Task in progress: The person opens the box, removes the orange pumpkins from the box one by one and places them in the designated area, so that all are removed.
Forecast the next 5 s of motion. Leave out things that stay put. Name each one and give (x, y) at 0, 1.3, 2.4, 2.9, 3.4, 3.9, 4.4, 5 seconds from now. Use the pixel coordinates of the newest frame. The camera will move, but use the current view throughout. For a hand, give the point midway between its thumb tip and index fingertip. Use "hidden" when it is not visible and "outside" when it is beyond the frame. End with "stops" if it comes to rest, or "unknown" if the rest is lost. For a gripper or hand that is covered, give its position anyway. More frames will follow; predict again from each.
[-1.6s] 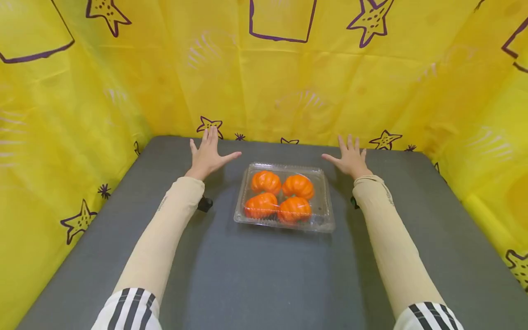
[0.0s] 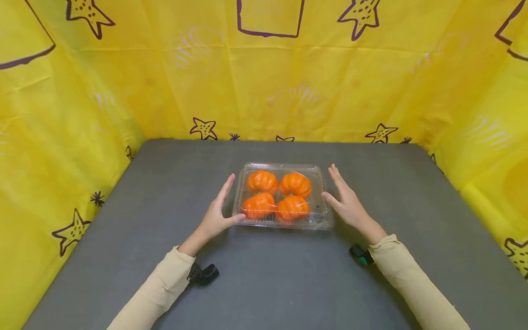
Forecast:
left hand: (235, 195) (241, 207) (240, 207) stops
right hand: (323, 180) (317, 209) stops

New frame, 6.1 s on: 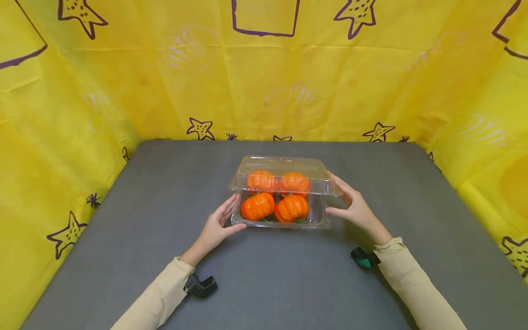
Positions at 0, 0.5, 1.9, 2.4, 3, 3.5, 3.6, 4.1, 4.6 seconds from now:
clear plastic clamshell box: (281, 192) (282, 188) (282, 180) (281, 181) stops
right hand: (326, 194) (327, 171) (315, 158) (314, 159) (314, 162) (311, 164) (312, 164) (312, 166) (313, 161)

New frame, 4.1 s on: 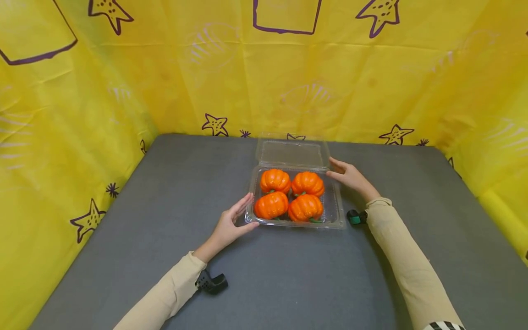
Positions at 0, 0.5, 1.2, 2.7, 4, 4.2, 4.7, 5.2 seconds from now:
right hand: (326, 166) (328, 161) (323, 170) (314, 210) (309, 211) (310, 212) (312, 210) (315, 207)

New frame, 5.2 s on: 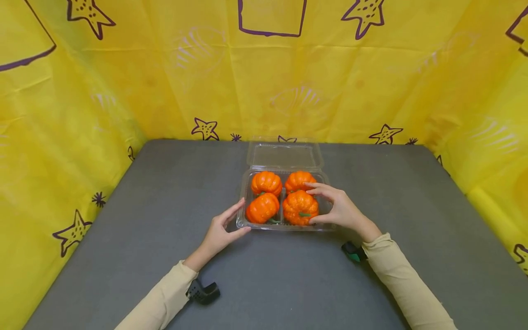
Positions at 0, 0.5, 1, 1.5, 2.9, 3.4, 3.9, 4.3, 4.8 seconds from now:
small orange pumpkin: (301, 208) (304, 207) (306, 204) (313, 194) (342, 178) (347, 179) (349, 181) (350, 184) (350, 186)
right hand: (306, 210) (311, 209) (310, 203) (319, 194) (351, 177) (356, 179) (356, 182) stops

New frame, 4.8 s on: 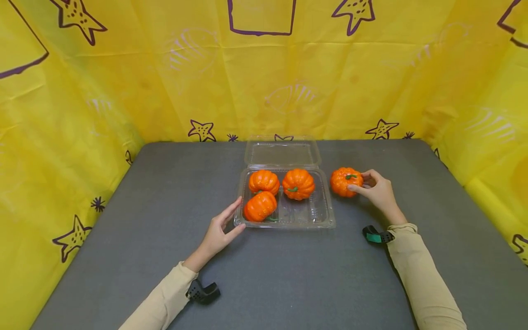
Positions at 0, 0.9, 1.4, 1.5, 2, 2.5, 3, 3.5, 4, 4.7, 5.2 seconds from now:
right hand: (354, 182) (354, 185) (355, 185) (356, 184) (361, 179) (367, 167) (357, 163) (338, 170) (313, 172) (304, 180) (298, 181)

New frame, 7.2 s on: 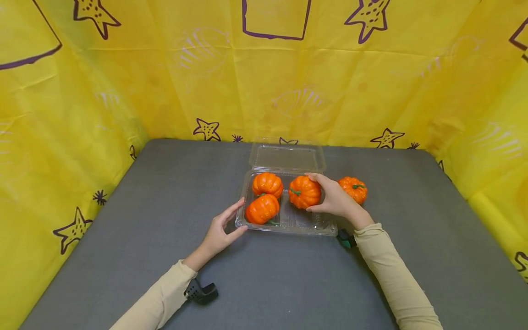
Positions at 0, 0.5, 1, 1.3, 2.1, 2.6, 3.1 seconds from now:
small orange pumpkin: (304, 192) (306, 193) (308, 193) (310, 191) (314, 190) (318, 185) (325, 182)
right hand: (304, 194) (306, 193) (310, 193) (311, 191) (318, 188) (324, 184) (332, 181)

